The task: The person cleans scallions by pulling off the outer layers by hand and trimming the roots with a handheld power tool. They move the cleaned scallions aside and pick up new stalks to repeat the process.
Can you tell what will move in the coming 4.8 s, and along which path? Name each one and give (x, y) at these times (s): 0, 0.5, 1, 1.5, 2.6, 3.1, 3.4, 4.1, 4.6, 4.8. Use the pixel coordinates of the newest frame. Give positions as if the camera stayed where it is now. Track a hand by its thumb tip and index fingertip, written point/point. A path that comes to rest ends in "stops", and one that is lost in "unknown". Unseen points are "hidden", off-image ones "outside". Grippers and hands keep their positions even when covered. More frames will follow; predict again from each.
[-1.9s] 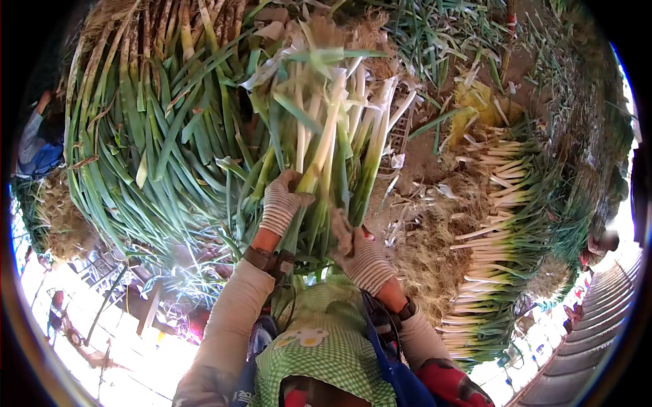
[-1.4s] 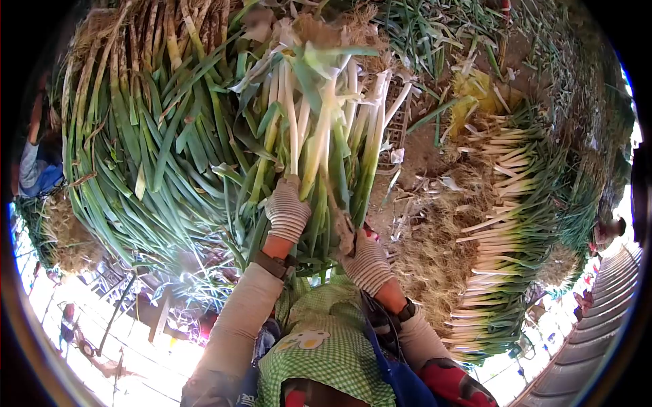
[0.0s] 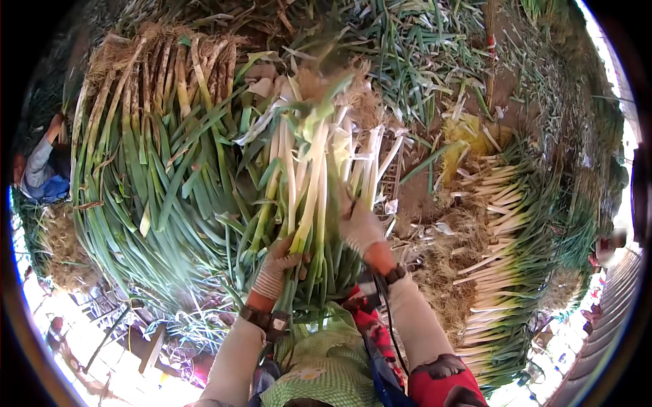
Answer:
small knife: (341, 193) (335, 186) (328, 199) (332, 205) (246, 227) (231, 234) (290, 227) (315, 241) (312, 254) (309, 216)
bunch of scallions: (305, 226) (288, 244) (264, 265) (258, 274) (176, 246) (176, 246) hidden hidden hidden hidden
thick scallion: hidden hidden hidden hidden (100, 164) (104, 189) (197, 216) (286, 232) (283, 231) (284, 220)
long slender scallion: hidden hidden hidden hidden hidden (112, 183) (204, 193) (231, 205) stops
left hand: (301, 255)/(301, 233) (291, 281)/(287, 256) (271, 306)/(276, 282) (265, 317)/(261, 295) (119, 220)/(97, 211) (127, 217)/(106, 209) (238, 274)/(198, 247) (288, 270)/(279, 251) (264, 254)/(268, 253) (291, 262)/(282, 242)
right hand: (342, 209)/(354, 207) (326, 207)/(342, 205) (317, 218)/(337, 211) (318, 226)/(338, 223) (242, 262)/(253, 236) (242, 280)/(250, 247) (281, 258)/(294, 227) (314, 261)/(329, 253) (310, 280)/(333, 271) (304, 239)/(325, 231)

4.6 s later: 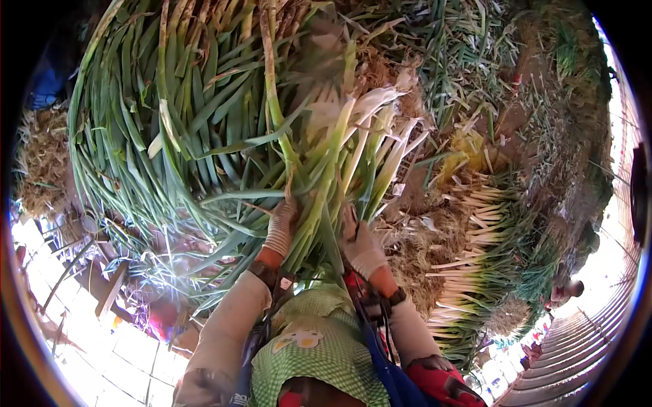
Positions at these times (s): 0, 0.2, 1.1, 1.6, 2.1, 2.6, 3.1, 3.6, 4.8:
small knife: (345, 212) (353, 175) (353, 140) (347, 182) (367, 143) (401, 172) (333, 193) (347, 242) (325, 200)
thick scallion: (325, 183) (329, 172) (326, 177) (303, 193) (325, 200) (357, 213) (370, 189) (370, 189) hidden
long slender scallion: (286, 151) (286, 151) (286, 151) (286, 151) (286, 151) (286, 151) (280, 130) (332, 193) (297, 192)
left hand: (290, 202)/(293, 202) (318, 215)/(309, 194) (319, 226)/(310, 199) (290, 230)/(303, 214) (326, 253)/(313, 217) (347, 251)/(339, 228) (294, 157)/(274, 155) (334, 230)/(317, 207) (310, 239)/(300, 217)
right hand: (339, 236)/(360, 232) (345, 195)/(362, 193) (348, 154)/(359, 156) (340, 205)/(351, 186) (359, 169)/(369, 168) (382, 195)/(395, 194) (332, 219)/(346, 204) (353, 267)/(362, 251) (327, 226)/(344, 212)

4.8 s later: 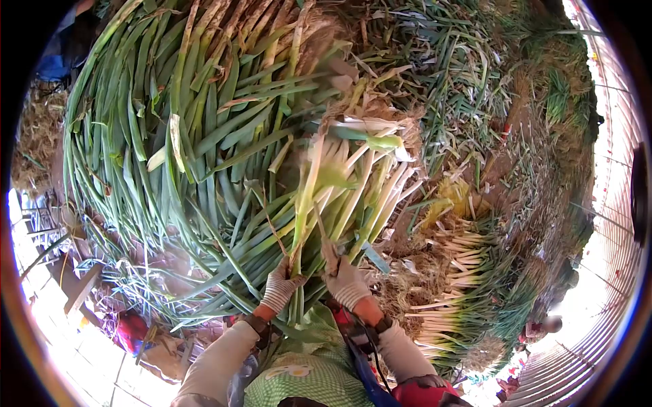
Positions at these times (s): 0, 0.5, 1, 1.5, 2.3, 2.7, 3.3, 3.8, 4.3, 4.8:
small knife: (325, 242) (342, 188) (365, 227) (270, 221) (340, 254) (328, 258) (330, 226) (327, 215) (344, 251) (341, 248)
long slender scallion: (300, 232) (290, 241) (327, 244) (311, 213) hidden hidden hidden hidden hidden hidden
pair of thin scallions: (175, 92) (175, 92) (175, 92) (175, 80) (313, 224) (311, 225) (306, 229) (303, 238) (318, 281) (315, 255)
left hand: (307, 279)/(297, 256) (295, 290)/(285, 267) (306, 292)/(305, 276) (177, 115)/(171, 102) (308, 260)/(302, 246) (304, 254)/(302, 247) (301, 267)/(301, 258) (297, 280)/(294, 268) (306, 309)/(304, 293) (305, 289)/(302, 273)
right hand: (326, 268)/(342, 255) (333, 216)/(346, 208) (354, 249)/(365, 242) (275, 264)/(285, 239) (334, 279)/(348, 268) (325, 285)/(339, 279) (333, 252)/(341, 247) (328, 233)/(337, 236) (345, 269)/(359, 261) (336, 276)/(351, 259)

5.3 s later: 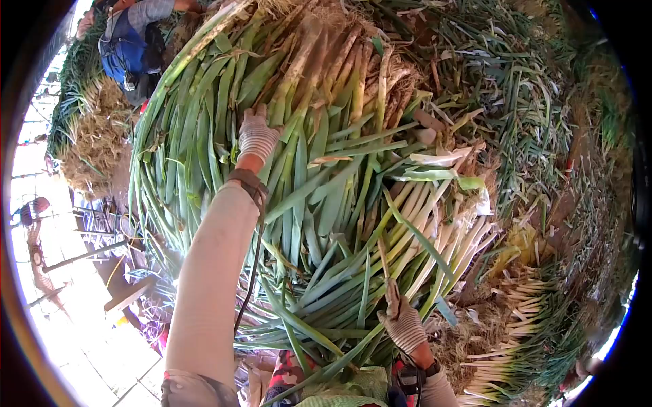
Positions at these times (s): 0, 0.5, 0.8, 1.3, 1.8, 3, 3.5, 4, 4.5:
small knife: (389, 283) (370, 268) (391, 270) (411, 318) (404, 331) (428, 290) (382, 299) (371, 275) (423, 338)
large scallion: (277, 104) (308, 155) (331, 240) (382, 267) (394, 282) (414, 297) (424, 266) (424, 266) hidden
handful of scallions: hidden hidden hidden hidden (287, 123) (287, 123) (283, 127) (279, 164) (389, 277)
left hand: (280, 127)/(262, 106) (299, 161)/(288, 149) (321, 254)/(316, 241) (378, 291)/(364, 273) (394, 307)/(380, 286) (406, 339)/(398, 311) (310, 175)/(265, 138) (289, 212)/(264, 187) (383, 327)/(368, 286)
right hand: (380, 312)/(394, 302) (360, 301)/(376, 286) (378, 298)/(394, 290) (405, 353)/(419, 339) (404, 351)/(416, 347) (420, 310)/(431, 301) (382, 328)/(395, 312) (375, 305)/(387, 294) (416, 364)/(429, 356)

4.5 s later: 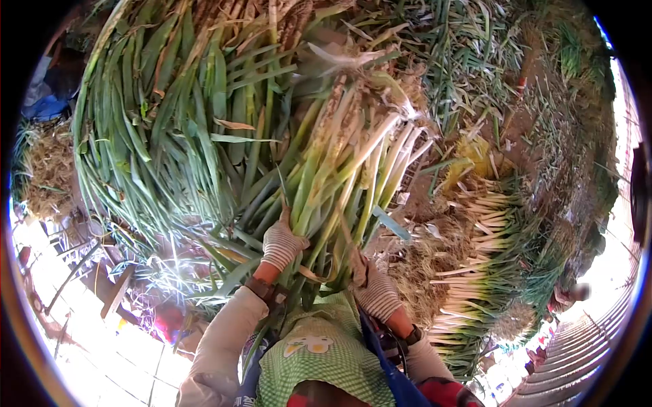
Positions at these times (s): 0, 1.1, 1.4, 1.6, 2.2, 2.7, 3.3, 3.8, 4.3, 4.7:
small knife: (352, 252) (347, 179) (360, 127) (349, 184) (343, 194) (349, 126) (360, 186) (328, 208) (315, 198) (326, 201)
handful of scallions: (311, 193) (309, 178) (310, 179) (313, 189) (323, 188) (324, 177) (331, 187) (339, 197) (323, 170) (323, 170)
leafy bunch of scallions: hidden hidden hidden hidden hidden hidden hidden (181, 65) (194, 72) (230, 145)
left hand: (308, 245)/(286, 205) (302, 243)/(283, 199) (309, 245)/(284, 203) (308, 230)/(286, 216) (325, 238)/(299, 220) (326, 239)/(301, 221) (331, 250)/(308, 228) (330, 271)/(317, 249) (204, 103)/(174, 71) (243, 195)/(216, 171)
right hand: (350, 281)/(365, 272) (341, 196)/(352, 195) (355, 137)/(369, 141) (345, 212)/(358, 189) (336, 218)/(353, 205) (345, 141)/(358, 139) (353, 208)/(369, 196) (327, 231)/(342, 214) (318, 230)/(335, 215) (326, 233)/(341, 219)

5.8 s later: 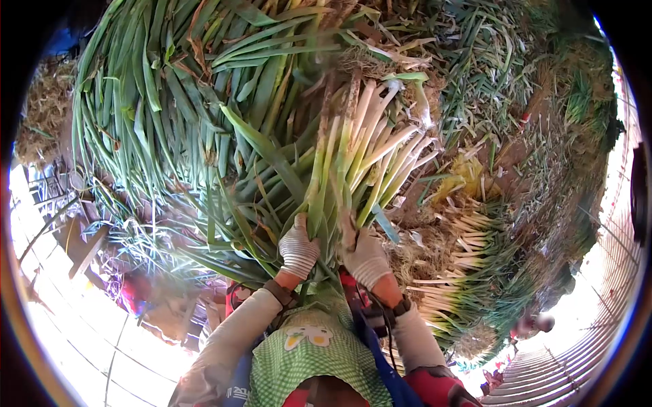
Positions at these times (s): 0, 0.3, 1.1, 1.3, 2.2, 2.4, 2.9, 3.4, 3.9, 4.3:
small knife: (344, 219) (326, 228) (333, 168) (336, 143) (334, 183) (341, 145) (343, 150) (341, 155) (353, 199) (347, 185)
leafy bunch of scallions: (324, 183) (323, 187) (316, 190) (315, 189) (311, 180) (309, 180) (304, 178) (294, 187) (314, 167) (315, 167)
left hand: (317, 239)/(305, 217) (318, 239)/(307, 218) (317, 240)/(311, 221) (320, 251)/(313, 230) (305, 226)/(305, 201) (303, 229)/(303, 205) (317, 229)/(301, 200) (293, 231)/(287, 207) (331, 215)/(319, 188) (330, 214)/(320, 187)
right hand: (344, 244)/(359, 237) (327, 251)/(343, 245) (332, 183)/(343, 189) (335, 169)/(338, 163) (331, 208)/(346, 197) (339, 162)/(346, 145) (333, 169)/(347, 142) (331, 171)/(347, 168) (342, 228)/(360, 220) (343, 199)/(360, 199)

